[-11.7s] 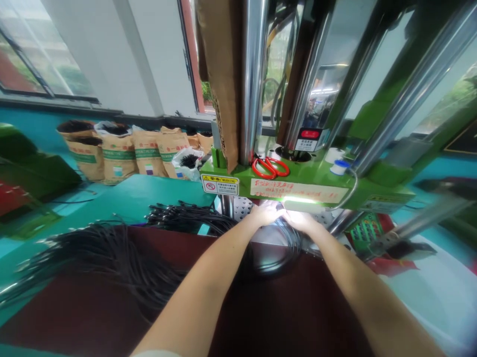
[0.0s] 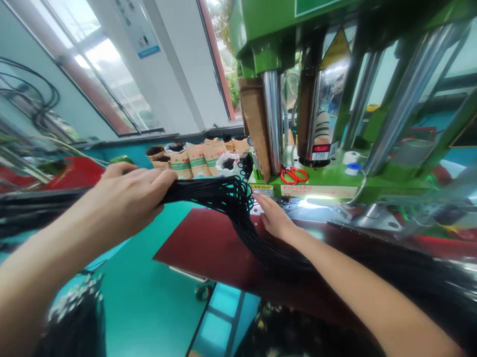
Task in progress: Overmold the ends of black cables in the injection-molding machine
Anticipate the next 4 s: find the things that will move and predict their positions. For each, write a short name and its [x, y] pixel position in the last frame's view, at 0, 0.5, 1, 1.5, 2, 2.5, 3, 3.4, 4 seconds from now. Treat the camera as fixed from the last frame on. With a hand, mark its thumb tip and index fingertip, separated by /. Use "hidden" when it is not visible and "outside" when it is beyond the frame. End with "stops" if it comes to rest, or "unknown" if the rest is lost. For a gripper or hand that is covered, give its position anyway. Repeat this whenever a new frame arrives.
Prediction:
large bundle of black cables: [261, 243] [261, 246] [260, 241] [234, 240] [231, 240] [231, 243] [230, 239] [236, 241] [228, 230]
left hand: [162, 195]/[169, 190] [145, 236]/[156, 220] [152, 245]/[164, 232] [144, 251]/[165, 238] [173, 212]/[178, 212] [156, 278]/[164, 244] [156, 228]/[167, 220] [180, 217]/[192, 207] [184, 213]/[191, 204]
right hand: [265, 212]/[253, 197] [253, 217]/[250, 218] [273, 229]/[266, 227] [203, 238]/[195, 213] [202, 224]/[202, 228] [208, 222]/[208, 220] [207, 219]/[204, 223] [212, 215]/[211, 217] [201, 211]/[200, 210]

